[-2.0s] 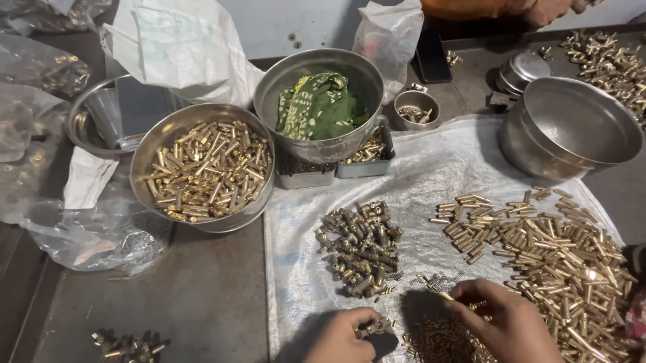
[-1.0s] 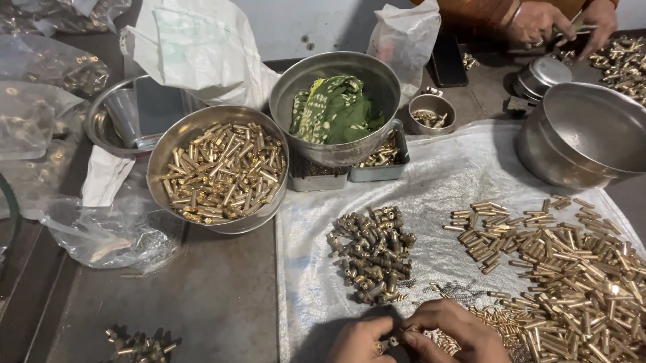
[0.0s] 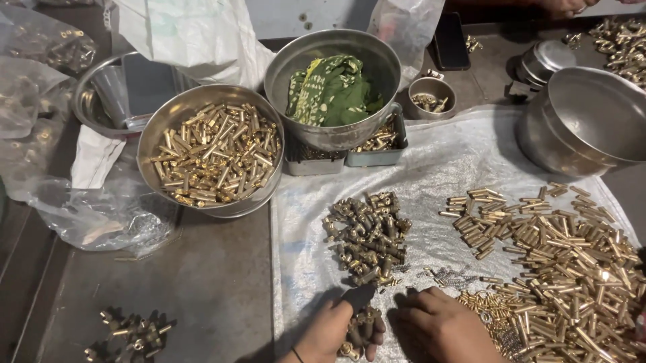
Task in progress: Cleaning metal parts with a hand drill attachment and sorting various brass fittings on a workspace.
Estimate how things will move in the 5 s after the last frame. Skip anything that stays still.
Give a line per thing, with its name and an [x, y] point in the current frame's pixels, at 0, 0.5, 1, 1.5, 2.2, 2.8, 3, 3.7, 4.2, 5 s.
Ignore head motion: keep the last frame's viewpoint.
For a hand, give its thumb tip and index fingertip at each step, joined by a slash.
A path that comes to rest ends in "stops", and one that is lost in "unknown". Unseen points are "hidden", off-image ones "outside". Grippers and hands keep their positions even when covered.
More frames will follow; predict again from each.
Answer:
dark brass valve body: [363, 325] [360, 323] [357, 326] [184, 316] stops
dark brass valve body: hidden hidden hidden hidden [366, 300] [384, 321] [388, 317] [377, 307] [377, 311] [381, 312]
shiny brass spindle: hidden hidden hidden hidden hidden hidden hidden [475, 277] [401, 312] [392, 300]
left hand: [366, 289]/[377, 323] [359, 292]/[373, 302] [338, 315]/[339, 315] [354, 303]/[357, 278] [380, 318]/[384, 299] [383, 342]/[401, 315] [388, 342]/[406, 324] [391, 322]/[396, 319] [375, 329]/[389, 311] [381, 330]/[395, 314]
right hand: [406, 330]/[395, 310] [380, 323]/[381, 314] [383, 338]/[387, 327] [398, 341]/[397, 324] [423, 301]/[421, 282] [398, 328]/[401, 319] [419, 310]/[416, 300] [482, 292]/[485, 278] [405, 320]/[396, 301] [406, 300]/[398, 288]

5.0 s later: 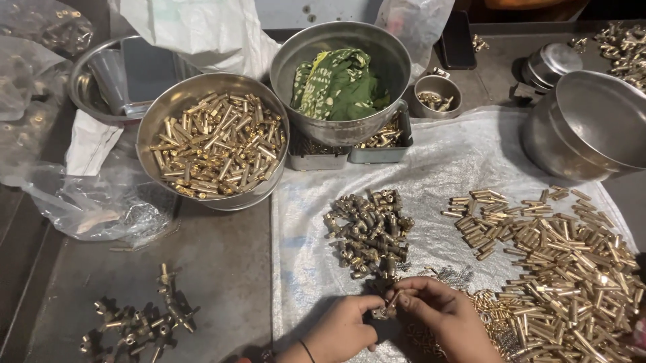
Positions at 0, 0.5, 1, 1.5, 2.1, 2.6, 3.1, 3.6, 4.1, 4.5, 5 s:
dark brass valve body: [382, 313] [375, 325] [369, 311] [361, 300] [361, 303] [362, 301] [356, 294] [362, 295] [363, 303] hidden hidden
left hand: [381, 330]/[395, 314] [383, 310]/[387, 325] [374, 292]/[382, 309] [353, 288]/[368, 297] [357, 293]/[360, 301] [355, 291]/[369, 298] [346, 287]/[347, 300] [352, 295]/[364, 297] [357, 296]/[372, 303] [368, 297]/[377, 305] [373, 320]/[389, 295]
right hand: [407, 301]/[399, 288] [396, 321]/[389, 303] [423, 322]/[414, 305] [392, 304]/[381, 288] [381, 313]/[376, 299] [383, 318]/[379, 301] [363, 310]/[370, 294] [374, 302]/[378, 296] [374, 311]/[378, 296] [384, 306]/[389, 290] [399, 306]/[403, 292]

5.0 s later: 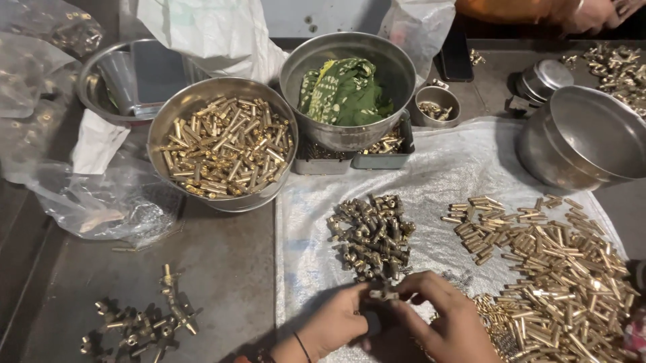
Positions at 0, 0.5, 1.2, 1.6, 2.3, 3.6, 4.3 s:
dark brass valve body: [382, 294] [368, 311] [379, 312] [371, 321] [379, 307] [376, 306] [378, 317]
left hand: [376, 321]/[391, 296] [381, 325]/[388, 305] [371, 332]/[387, 311] [372, 336]/[383, 320] [381, 326]/[398, 317] [383, 324]/[393, 313] [375, 335]/[388, 324]
right hand: [402, 306]/[406, 292] [410, 299]/[412, 276] [402, 319]/[403, 308] [383, 325]/[388, 317] [523, 296]/[524, 279] [411, 310]/[405, 297] [403, 301]/[397, 292]

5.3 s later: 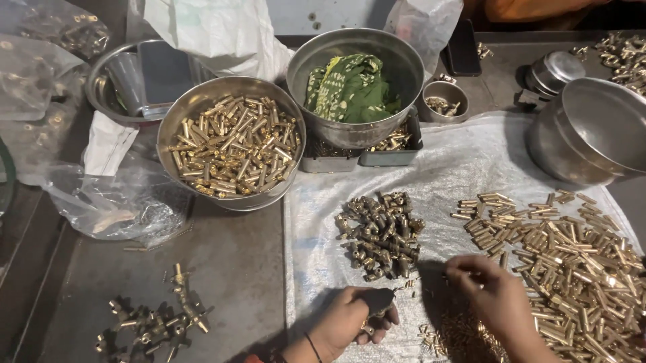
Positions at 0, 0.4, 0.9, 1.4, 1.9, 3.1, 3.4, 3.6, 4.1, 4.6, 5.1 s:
dark brass valve body: [378, 317] [371, 309] [367, 303] [367, 305] [366, 320] hidden hidden hidden hidden hidden hidden
dark brass valve body: hidden hidden hidden hidden [400, 243] [383, 296] [376, 302] [379, 299] [384, 324] [384, 321] [380, 316]
left hand: [383, 298]/[393, 318] [375, 291]/[386, 310] [362, 288]/[377, 297] [365, 285]/[377, 294] [381, 293]/[389, 315] [390, 309]/[399, 300] [389, 316]/[397, 301] [391, 311]/[400, 309] [397, 341]/[405, 326] [390, 337]/[403, 329] [401, 330]/[404, 322]
right hand: [453, 277]/[449, 268] [416, 302]/[414, 283] [386, 306]/[388, 295] [384, 309]/[384, 293] [407, 248]/[410, 230] [416, 353]/[404, 333] [428, 350]/[416, 328] [423, 351]/[416, 326] [404, 319]/[400, 306] [405, 320]/[402, 310] [419, 314]/[412, 296]

